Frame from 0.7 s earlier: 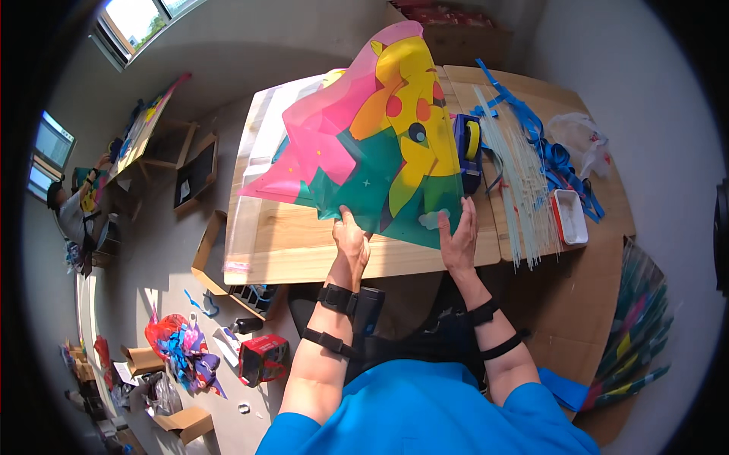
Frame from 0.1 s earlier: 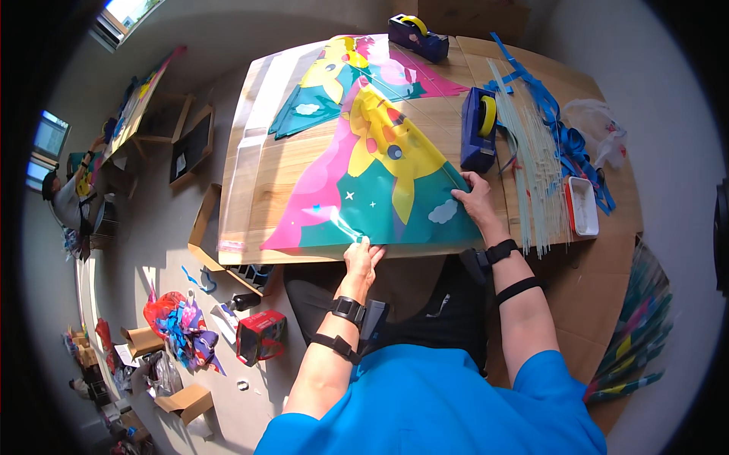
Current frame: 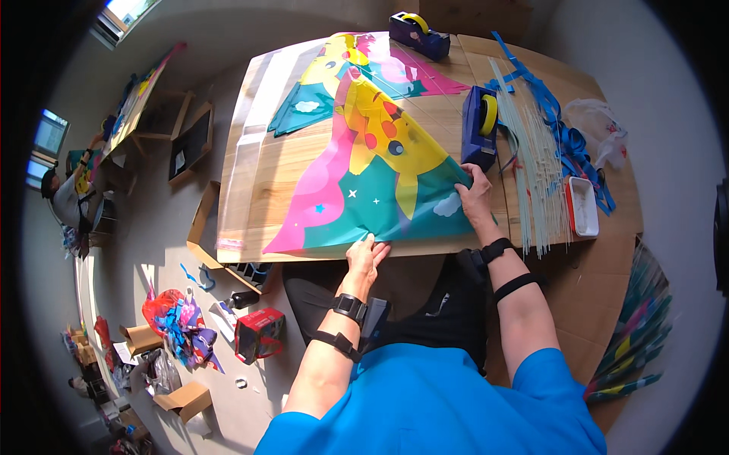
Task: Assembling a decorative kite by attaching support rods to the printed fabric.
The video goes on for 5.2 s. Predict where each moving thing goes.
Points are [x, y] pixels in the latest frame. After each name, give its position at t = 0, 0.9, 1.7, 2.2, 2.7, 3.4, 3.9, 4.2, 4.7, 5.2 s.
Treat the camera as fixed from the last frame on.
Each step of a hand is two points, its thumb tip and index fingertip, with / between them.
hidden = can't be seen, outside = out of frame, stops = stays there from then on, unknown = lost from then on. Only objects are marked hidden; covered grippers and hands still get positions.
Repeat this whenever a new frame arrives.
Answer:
pink and teal kite sheet with yellow cartoon print: [376, 175] [374, 186] [367, 197] [364, 198] [374, 180] [379, 176] stops
thin pale support rod: hidden hidden hidden hidden hidden hidden hidden hidden [541, 186] [371, 240]
left hand: [370, 233]/[373, 233] [371, 245]/[371, 247] [367, 246]/[367, 251] [366, 248]/[367, 253] [361, 237]/[368, 251] [356, 254]/[348, 220] [366, 260]/[358, 227] [362, 261]/[355, 227] [360, 258]/[353, 226] [353, 255]/[349, 236]
right hand: [458, 185]/[462, 169] [450, 163]/[460, 171] [417, 195]/[421, 189] [414, 174]/[419, 180] [424, 151]/[424, 136] [410, 223]/[415, 202] [543, 209]/[546, 210] [540, 212]/[543, 214] [538, 195]/[541, 195] [428, 236]/[429, 233]

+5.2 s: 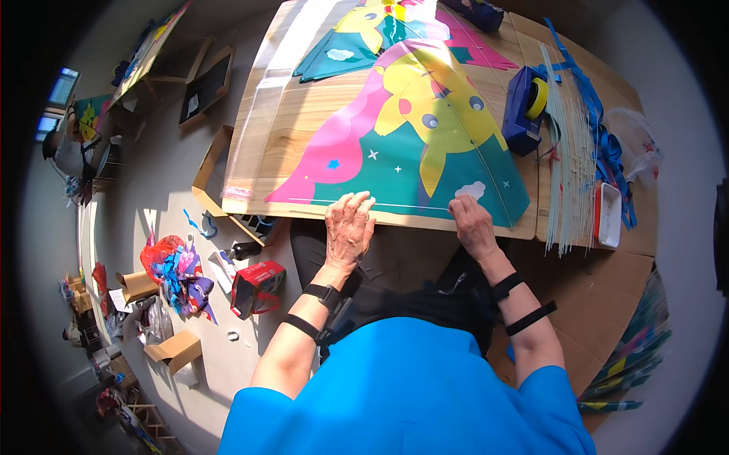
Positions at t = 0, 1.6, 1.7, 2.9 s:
left hand: [371, 219]/[371, 198] [372, 214]/[366, 186] [371, 212]/[366, 184] [376, 201]/[376, 192]
right hand: [453, 212]/[455, 209] [407, 206]/[410, 202] [405, 206]/[409, 201] [400, 202]/[404, 198]

